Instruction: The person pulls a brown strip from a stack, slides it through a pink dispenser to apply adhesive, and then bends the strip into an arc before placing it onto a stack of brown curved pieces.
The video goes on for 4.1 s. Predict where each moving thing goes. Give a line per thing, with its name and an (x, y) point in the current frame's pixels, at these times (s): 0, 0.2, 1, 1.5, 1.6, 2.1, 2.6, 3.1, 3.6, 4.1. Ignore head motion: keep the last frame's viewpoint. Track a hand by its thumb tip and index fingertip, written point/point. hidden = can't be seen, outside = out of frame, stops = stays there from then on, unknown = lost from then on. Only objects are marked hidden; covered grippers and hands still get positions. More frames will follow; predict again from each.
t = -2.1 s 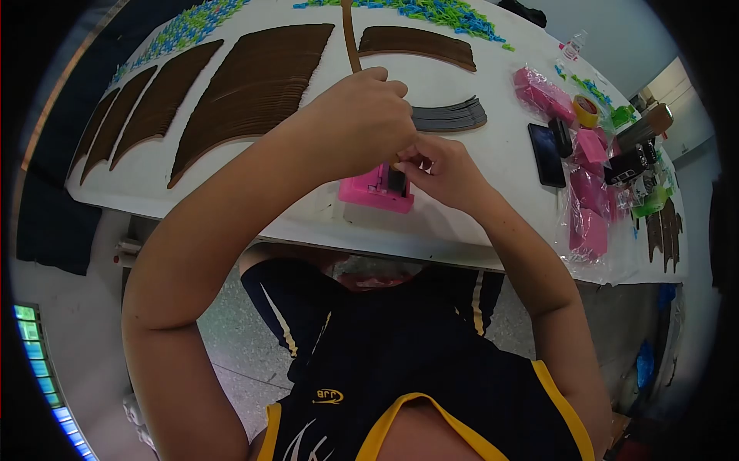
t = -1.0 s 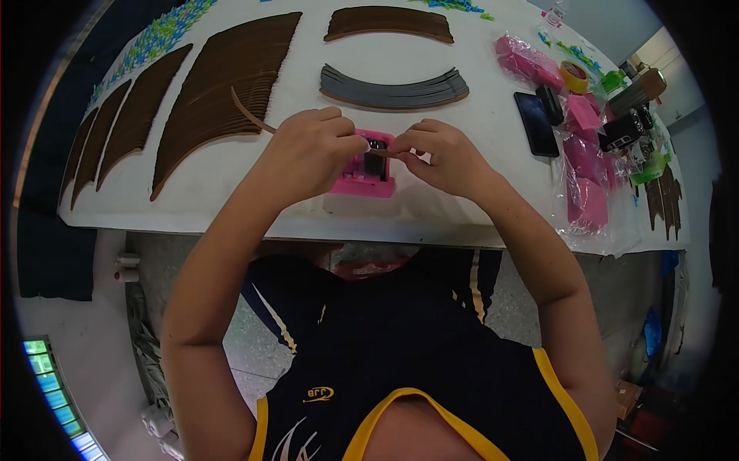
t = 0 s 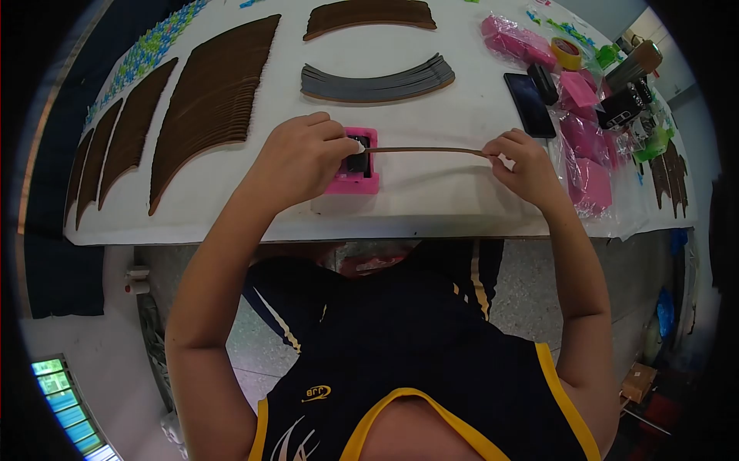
brown curved strip: (387, 150) (416, 150) (471, 107) (422, 105) (414, 107) (418, 127) (425, 141) (421, 147) (419, 148) (427, 129)
left hand: (335, 155)/(350, 151) (334, 154)/(351, 147) (380, 147)/(389, 140) (307, 117)/(313, 101) (295, 122)/(297, 104) (321, 138)/(321, 130) (338, 146)/(346, 142) (336, 150)/(344, 147) (337, 151)/(343, 146) (328, 115)/(339, 110)
right hand: (496, 160)/(490, 153) (514, 162)/(509, 157) (582, 88)/(575, 76) (557, 116)/(553, 105) (556, 118)/(553, 109) (534, 143)/(526, 133) (524, 162)/(515, 154) (519, 166)/(511, 157) (518, 167)/(511, 158) (542, 156)/(536, 148)

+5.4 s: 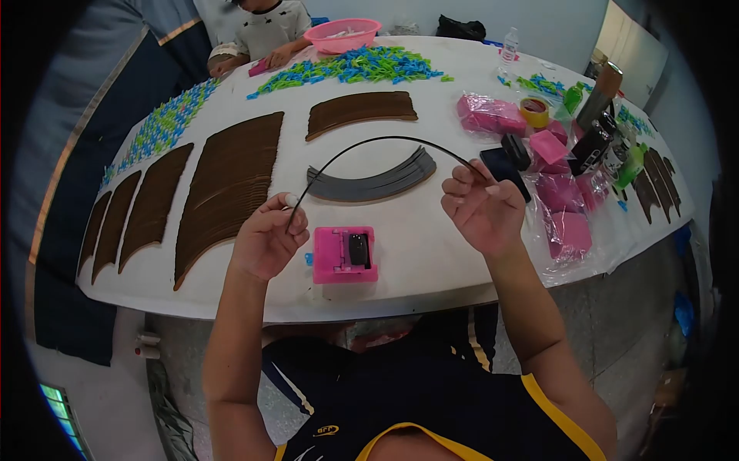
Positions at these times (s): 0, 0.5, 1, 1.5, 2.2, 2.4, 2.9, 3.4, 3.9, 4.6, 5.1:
brown curved strip: (379, 138) (394, 104) (361, 71) (352, 99) (358, 117) (359, 117) (363, 114) (365, 111) (364, 110) (357, 112) (357, 113)
left hand: (286, 215)/(289, 205) (283, 184)/(287, 176) (282, 121)/(290, 113) (343, 131)/(340, 125) (363, 154)/(357, 144) (366, 153)/(355, 142) (367, 151)/(355, 140) (368, 147)/(355, 134) (367, 150)/(350, 138) (356, 154)/(329, 142) (356, 154)/(326, 141)
right hand: (498, 188)/(484, 169) (476, 151)/(474, 131) (454, 105)/(452, 98) (411, 106)/(411, 104) (414, 133)/(418, 130) (414, 137)/(416, 130) (402, 149)/(409, 135) (399, 145)/(410, 127) (401, 146)/(412, 126) unknown

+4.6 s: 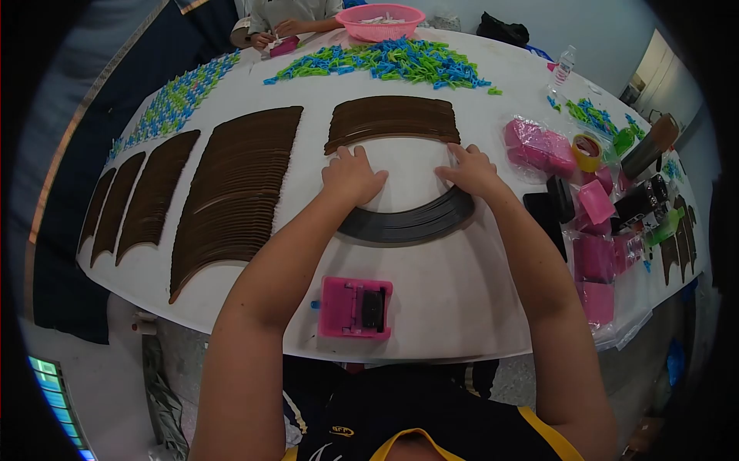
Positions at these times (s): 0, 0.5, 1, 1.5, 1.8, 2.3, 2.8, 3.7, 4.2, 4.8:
brown curved strip: hidden hidden hidden hidden (384, 236) (386, 237) (388, 238) (289, 268) (282, 234) (308, 199)
left hand: (384, 175)/(353, 155) (383, 175)/(349, 152) (350, 205)/(335, 217) unknown

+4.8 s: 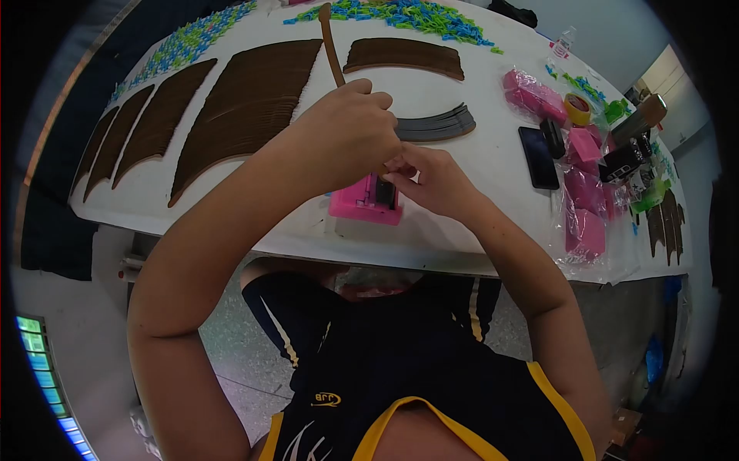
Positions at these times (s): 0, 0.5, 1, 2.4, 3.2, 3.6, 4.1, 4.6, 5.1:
brown curved strip: (339, 78) (344, 73) (296, 120) (410, 185) (441, 189) (472, 176) (489, 129) (447, 145) (445, 150)
left hand: (368, 149)/(366, 155) (371, 147)/(367, 153) (347, 162)/(355, 162) (370, 184)/(384, 181) (367, 183)/(382, 180) (384, 182)/(399, 178) (413, 178)/(414, 169) (337, 154)/(343, 142) (329, 151)/(338, 140)
right hand: (390, 178)/(393, 168) (386, 178)/(388, 165) (398, 182)/(394, 174) (499, 202)/(495, 196) (517, 205)/(516, 200) (548, 183)/(545, 175) (585, 124)/(579, 113) (566, 149)/(560, 137) (574, 167)/(569, 156)

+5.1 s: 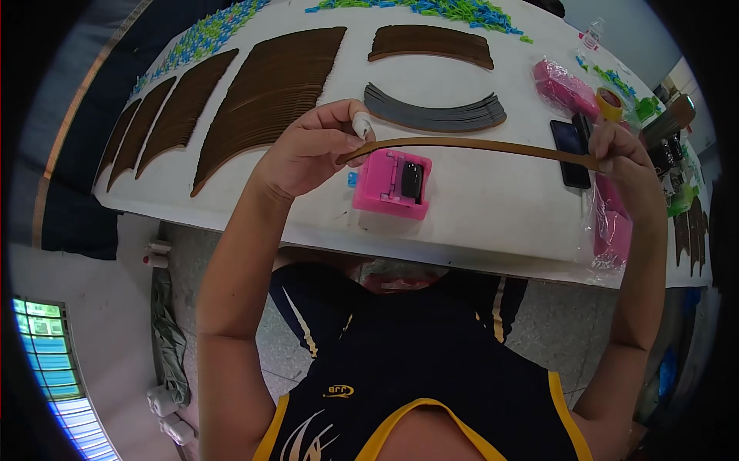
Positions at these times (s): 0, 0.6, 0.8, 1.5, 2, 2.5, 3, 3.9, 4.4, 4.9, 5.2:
brown curved strip: (473, 143) (468, 120) (468, 104) (463, 35) (436, 45) (431, 56) (430, 56) (435, 51) stops
left hand: (350, 142)/(359, 130) (345, 133)/(351, 121) (349, 131)/(357, 117) (353, 47)/(364, 38) (412, 61)/(408, 57) (434, 79)/(432, 81) (424, 85)/(420, 74) (429, 77)/(416, 64) (426, 81)/(412, 67) (416, 85)/(393, 69) (415, 86)/(391, 69)
right hand: (608, 168)/(603, 155) (605, 184)/(590, 183) (607, 191)/(587, 164) (565, 96)/(563, 90) (508, 58)/(507, 56) (489, 73)/(491, 72) (480, 94)/(487, 79) (465, 88)/(481, 72) stops

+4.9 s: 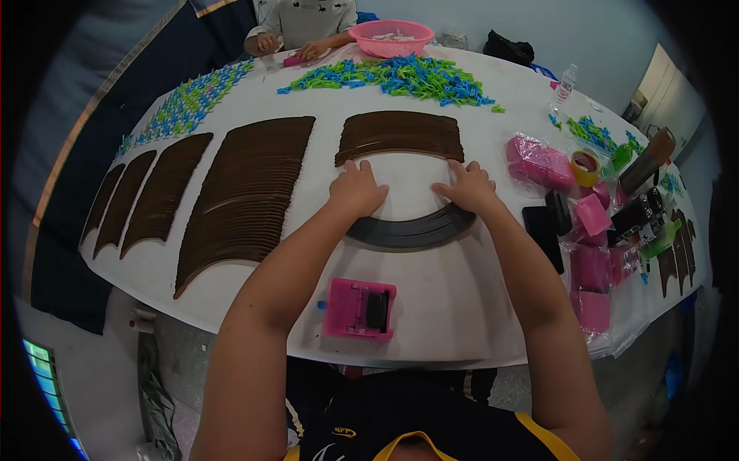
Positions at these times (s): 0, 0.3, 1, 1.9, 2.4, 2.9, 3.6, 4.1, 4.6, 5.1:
pink adhesive dispenser: (359, 309) (359, 309) (359, 309) (366, 319) (367, 318) (367, 317) (364, 320) (365, 321) (367, 318) (364, 323)
left hand: (383, 189)/(361, 170) (383, 190)/(359, 170) (329, 228)/(326, 226) (325, 310)/(323, 303) (324, 305)/(321, 298) (325, 312)/(323, 303) (321, 310)/(318, 301) (325, 315)/(319, 303) (325, 313)/(320, 303) (326, 317)/(322, 309)

